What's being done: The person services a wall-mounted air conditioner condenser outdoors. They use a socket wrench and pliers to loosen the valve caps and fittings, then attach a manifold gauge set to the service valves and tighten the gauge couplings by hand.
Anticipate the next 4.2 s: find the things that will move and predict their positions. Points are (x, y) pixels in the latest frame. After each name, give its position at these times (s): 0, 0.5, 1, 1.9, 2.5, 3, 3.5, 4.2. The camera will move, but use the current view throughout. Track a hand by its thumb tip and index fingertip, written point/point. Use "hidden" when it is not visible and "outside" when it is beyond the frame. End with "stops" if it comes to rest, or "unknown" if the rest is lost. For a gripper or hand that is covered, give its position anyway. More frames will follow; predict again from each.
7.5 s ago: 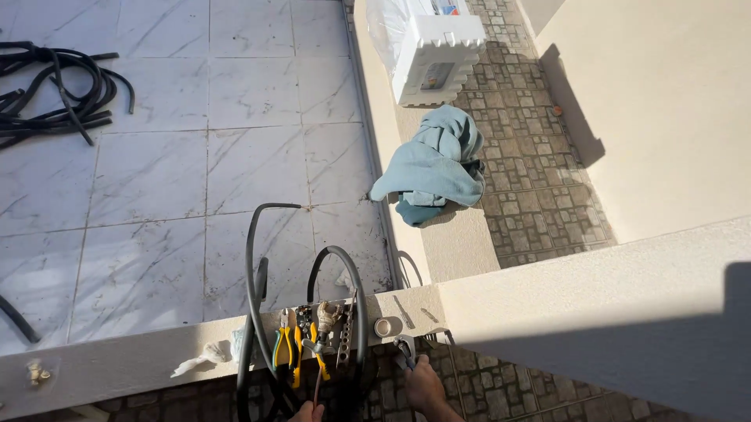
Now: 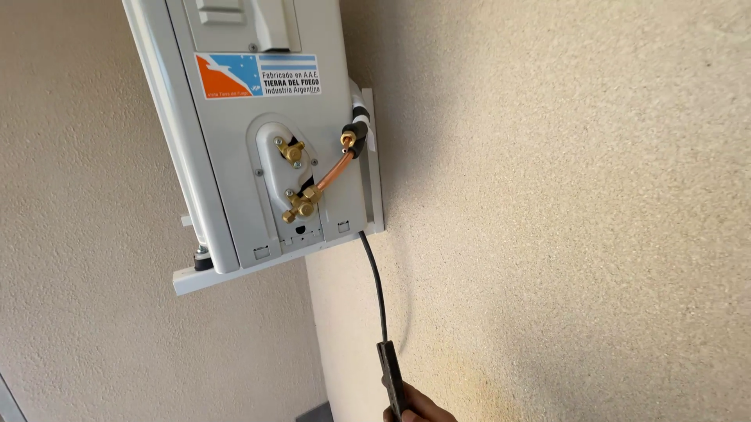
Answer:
black flaring clamp bar: hidden (375, 368) (369, 315) (342, 197) (342, 193) (343, 190) (339, 198) (338, 201)
metal flaring yoke with T-handle: hidden hidden hidden (311, 278) (317, 275) (323, 271) (313, 293) (262, 163)

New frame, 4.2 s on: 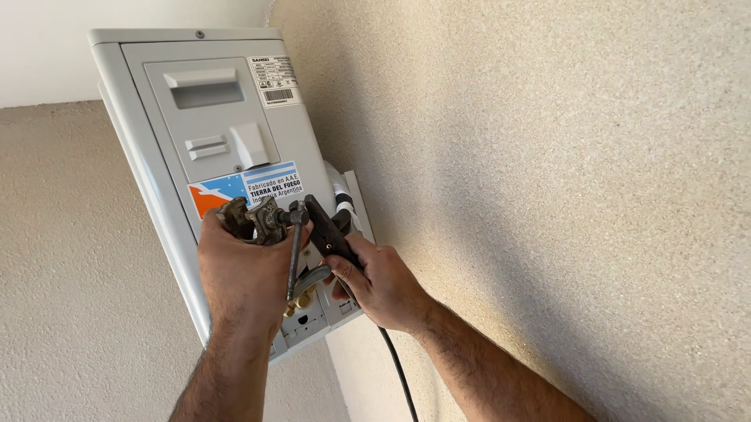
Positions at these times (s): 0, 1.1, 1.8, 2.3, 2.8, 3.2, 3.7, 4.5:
metal flaring yoke with T-handle: (261, 223) (276, 217) (266, 281) (309, 347) (275, 300) (257, 248) (270, 204) (320, 187)
left hand: (307, 224)/(259, 219) (313, 229)/(274, 209) (310, 272)/(253, 268) (332, 354)/(285, 329) (237, 316)/(235, 249) (257, 283)/(208, 226) (238, 221)/(258, 181) (301, 197)/(311, 175)
right hand: (329, 259)/(331, 265) (354, 227)/(340, 286) (349, 221)/(346, 282) (343, 223)/(343, 285) (354, 235)/(335, 288) (354, 236)/(337, 285) (358, 237)/(342, 286) (371, 232)/(353, 286)

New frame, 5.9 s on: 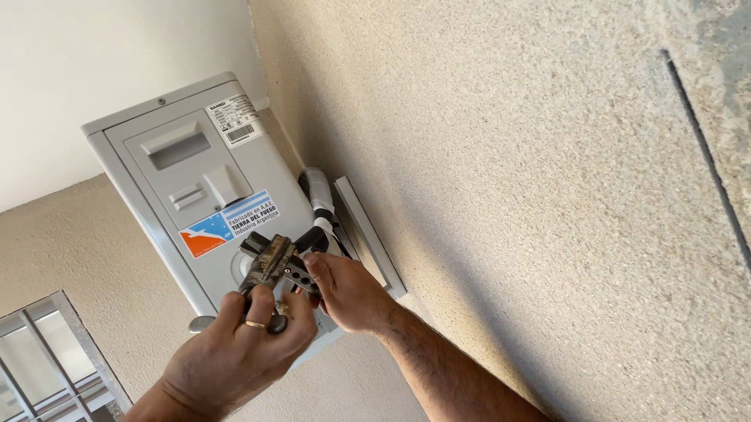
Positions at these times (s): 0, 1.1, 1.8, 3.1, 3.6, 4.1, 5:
black flaring clamp bar: (296, 271) (271, 256) (240, 273) (263, 279) (277, 293) (273, 283) (279, 272)
metal flaring yoke with T-handle: (269, 265) (240, 308) (237, 311) (274, 311) (292, 322) (356, 302) (292, 306)
left hand: (287, 322)/(289, 304) (249, 352)/(238, 342) (223, 364)/(219, 341) (299, 372)/(275, 333) (325, 371)/(318, 349) (346, 350)/(331, 341) (263, 313)/(242, 317)
right hand: (306, 256)/(312, 297) (299, 269)/(291, 284) (271, 277)/(265, 302) (293, 284)/(287, 309) (292, 315)/(287, 294) (289, 303)/(288, 287) (305, 276)/(290, 288)

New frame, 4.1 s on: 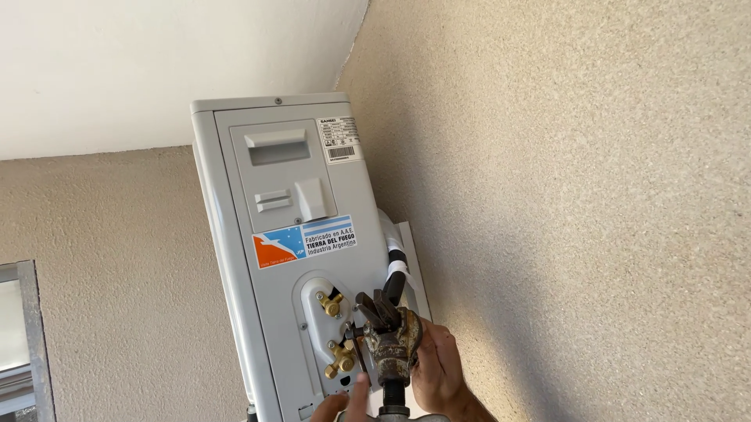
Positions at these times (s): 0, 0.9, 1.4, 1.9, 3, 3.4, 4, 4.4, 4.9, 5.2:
black flaring clamp bar: (380, 313) (379, 302) (370, 306) (364, 312) (364, 309) (367, 307) (377, 295) (369, 297) stops
metal flaring yoke with T-handle: (392, 347) (390, 342) (384, 342) (375, 349) (376, 348) (378, 347) (390, 334) (377, 339) stops
left hand: (372, 396)/(358, 382) (358, 340)/(332, 338) (354, 351)/(332, 348) (312, 336)/(316, 334) (335, 351)/(330, 340) (324, 359)/(322, 360) (349, 385)/(342, 366) (327, 342)/(335, 333) (340, 398)/(339, 366) (334, 342)/(314, 310)
right hand: (401, 339)/(388, 320) (413, 314)/(383, 321) (403, 315)/(376, 319) (399, 315)/(361, 326) (398, 319)/(364, 322) (377, 345)/(368, 323) (408, 318)/(380, 321) (380, 349)/(381, 315) (382, 344)/(386, 311) (377, 351)/(375, 324)

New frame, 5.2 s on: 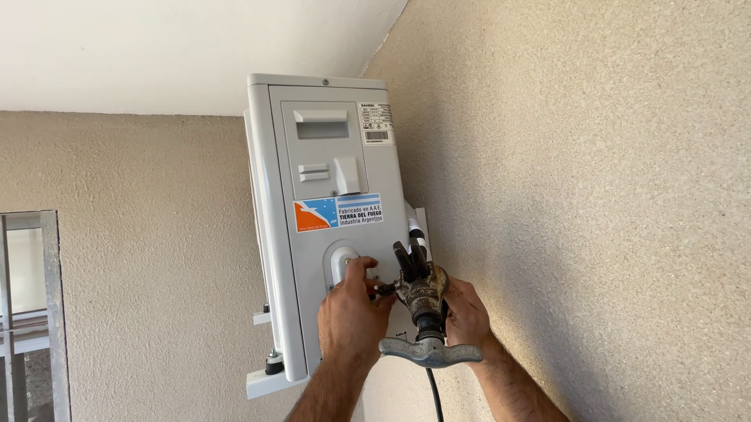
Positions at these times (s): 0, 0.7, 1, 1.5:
left hand: (386, 297)/(369, 269) (381, 300)/(389, 290) (387, 328)/(388, 305) (391, 296)/(378, 292)

